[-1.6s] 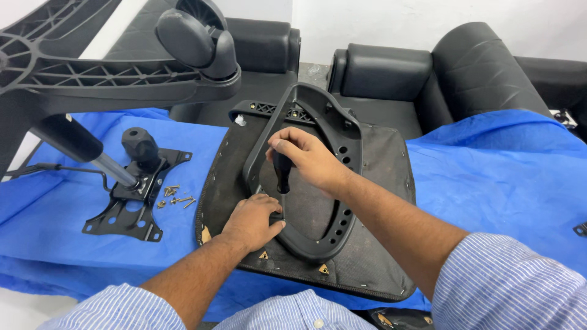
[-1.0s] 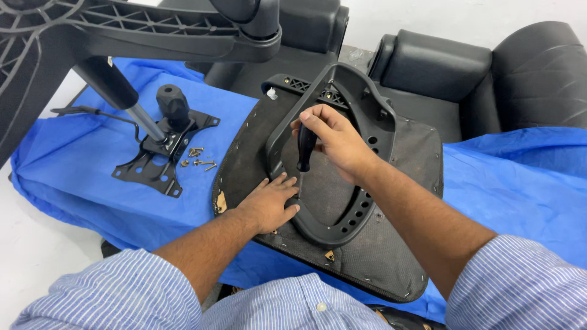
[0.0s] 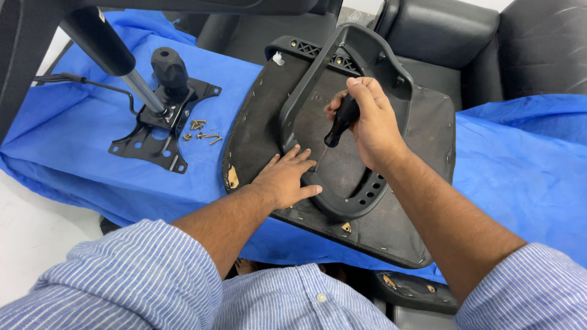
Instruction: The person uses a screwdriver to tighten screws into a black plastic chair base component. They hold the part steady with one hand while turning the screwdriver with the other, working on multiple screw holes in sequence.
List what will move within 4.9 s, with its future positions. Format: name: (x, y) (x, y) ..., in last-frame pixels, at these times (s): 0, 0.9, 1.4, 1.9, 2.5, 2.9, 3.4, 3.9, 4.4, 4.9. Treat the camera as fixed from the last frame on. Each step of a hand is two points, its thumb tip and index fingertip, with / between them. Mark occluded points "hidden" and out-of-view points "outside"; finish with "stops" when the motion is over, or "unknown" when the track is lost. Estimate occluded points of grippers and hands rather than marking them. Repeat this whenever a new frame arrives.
left hand: (318, 190)/(312, 162) (312, 196)/(312, 168) (314, 195)/(309, 167) (312, 199)/(306, 171) (308, 206)/(307, 176) (308, 207)/(309, 177) stops
right hand: (353, 79)/(346, 91) (349, 83)/(343, 93) (350, 85)/(338, 97) (347, 89)/(339, 94) (360, 98)/(350, 105) (364, 99)/(352, 99) (341, 120)/(345, 105) (348, 119)/(342, 100) (343, 113)/(344, 102) (336, 112)/(343, 91)

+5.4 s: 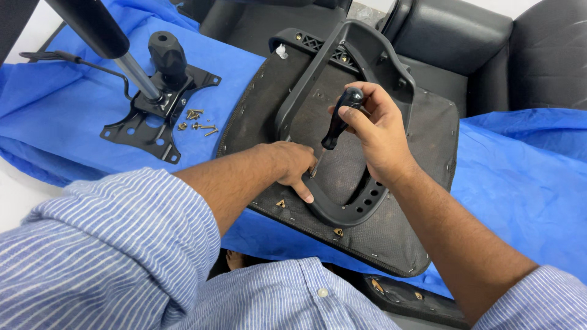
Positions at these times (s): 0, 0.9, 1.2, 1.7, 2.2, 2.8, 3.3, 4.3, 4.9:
black plastic loop armrest with holes: (345, 122) (337, 116) (336, 111) (334, 114) stops
right hand: (343, 110)/(346, 91) (349, 108)/(350, 89) (345, 106)/(350, 90) (349, 104)/(348, 88) (347, 107)/(352, 76) (340, 107)/(349, 83) (358, 86)/(343, 83) (354, 82)/(345, 80) (352, 84)/(342, 81)

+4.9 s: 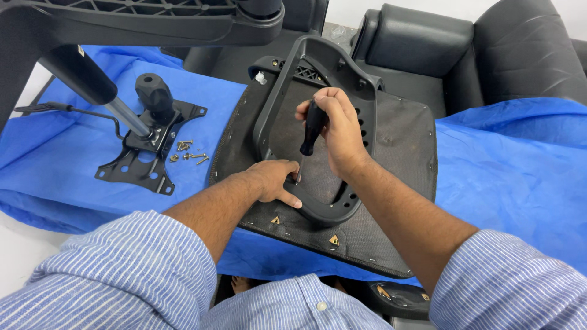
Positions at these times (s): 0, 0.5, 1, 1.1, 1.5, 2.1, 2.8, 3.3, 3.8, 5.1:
black-handled screwdriver: (308, 142) (307, 143) (305, 142) (309, 137) (330, 108) (300, 154) (304, 154) stops
left hand: (299, 208)/(295, 179) (299, 209)/(296, 180) (299, 209)/(295, 180) (299, 210)/(293, 182) (300, 209)/(295, 181) (295, 182)/(292, 180) (299, 181)/(292, 176) (302, 180)/(296, 175) (299, 183)/(299, 178) (289, 176)/(290, 176)
right hand: (322, 100)/(313, 98) (322, 100)/(309, 96) (301, 105)/(304, 97) (309, 96)/(314, 89) (342, 79)/(355, 78) (312, 183)/(312, 157) (296, 192)/(304, 178) (303, 189)/(300, 186) (304, 189)/(299, 186) (290, 184)/(296, 185)

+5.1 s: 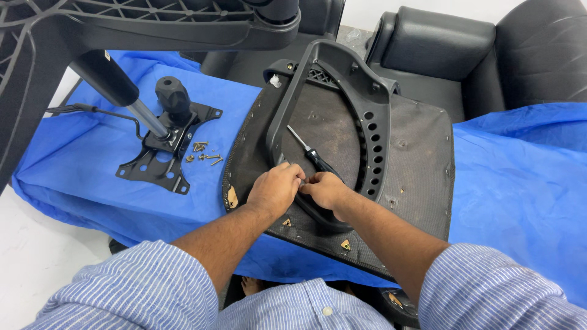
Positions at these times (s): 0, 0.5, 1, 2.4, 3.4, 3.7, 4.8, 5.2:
tiny metal screw: (301, 184) (300, 182) (298, 181) (285, 177) (282, 173) (279, 172) hidden hidden
left hand: (299, 179)/(300, 179) (299, 180)/(295, 180) (294, 182)/(291, 180) (281, 180)/(278, 180) (278, 173)/(281, 176) (274, 174)/(275, 179) (245, 195)/(240, 199) (199, 173)/(196, 178)
right hand: (300, 187)/(305, 188) (297, 186)/(304, 183) (297, 187)/(304, 181) (285, 180)/(288, 177) (284, 172)/(286, 174) (281, 175)/(283, 176) (268, 189)/(270, 188) (268, 192)/(269, 192)

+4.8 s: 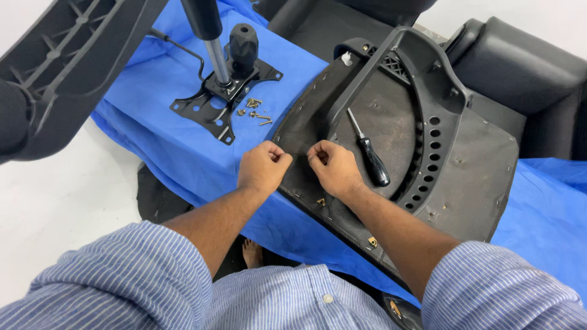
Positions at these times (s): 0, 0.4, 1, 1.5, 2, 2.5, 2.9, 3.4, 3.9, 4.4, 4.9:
black-handled screwdriver: (367, 147) (367, 147) (358, 150) (346, 150) (360, 133) (380, 137) (386, 140) (398, 126) (385, 121) (373, 109) (359, 105)
black plastic loop armrest with holes: (396, 126) (396, 126) (383, 129) (387, 117) (410, 140) (422, 139) (411, 148) (414, 151) (410, 152) (410, 156) (412, 160)
left hand: (287, 157)/(281, 159) (248, 123)/(242, 127) (319, 167)/(311, 182) (342, 181)/(322, 177) (321, 137)/(317, 130) (332, 152)/(314, 143) (316, 138)/(304, 140) (319, 127)/(320, 134) (316, 126)/(316, 131) (317, 127)/(310, 135) (325, 151)/(320, 144)
right hand: (311, 157)/(312, 157) (310, 160)/(311, 161) (361, 168)/(375, 163) (349, 163)/(364, 164) (356, 145)/(356, 153) (382, 153)/(396, 155) (383, 157)/(396, 154) (426, 121)/(439, 124) (407, 107)/(423, 107) (403, 74)/(412, 73) (376, 76)/(387, 60)

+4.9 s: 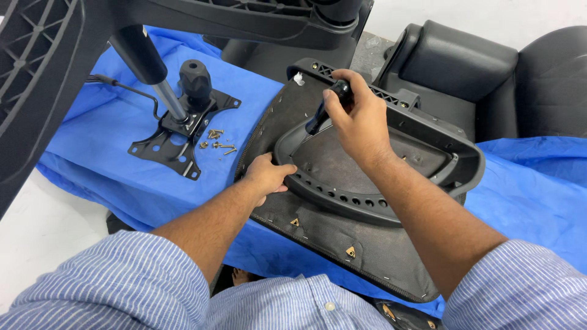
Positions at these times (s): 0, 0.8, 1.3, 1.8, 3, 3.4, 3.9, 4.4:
black-handled screwdriver: (316, 122) (317, 128) (322, 131) (323, 131) (316, 133) (316, 134) (315, 143) (321, 137)
black plastic loop armrest with holes: (378, 162) (379, 163) (380, 171) (375, 168) (378, 168) (378, 166) (381, 172) (381, 174)
left hand: (295, 168)/(289, 161) (294, 175)/(267, 152) (297, 177)/(277, 136) (297, 182)/(286, 143) (302, 194)/(281, 146) (301, 201)/(280, 141) (300, 203)/(277, 142) (304, 206)/(282, 142)
right hand: (326, 93)/(333, 77) (328, 105)/(330, 93) (329, 110)/(341, 107) (329, 115)/(339, 110) (313, 113)/(326, 111) (319, 119)/(328, 111) (319, 131)/(326, 121) (319, 124)/(328, 120)

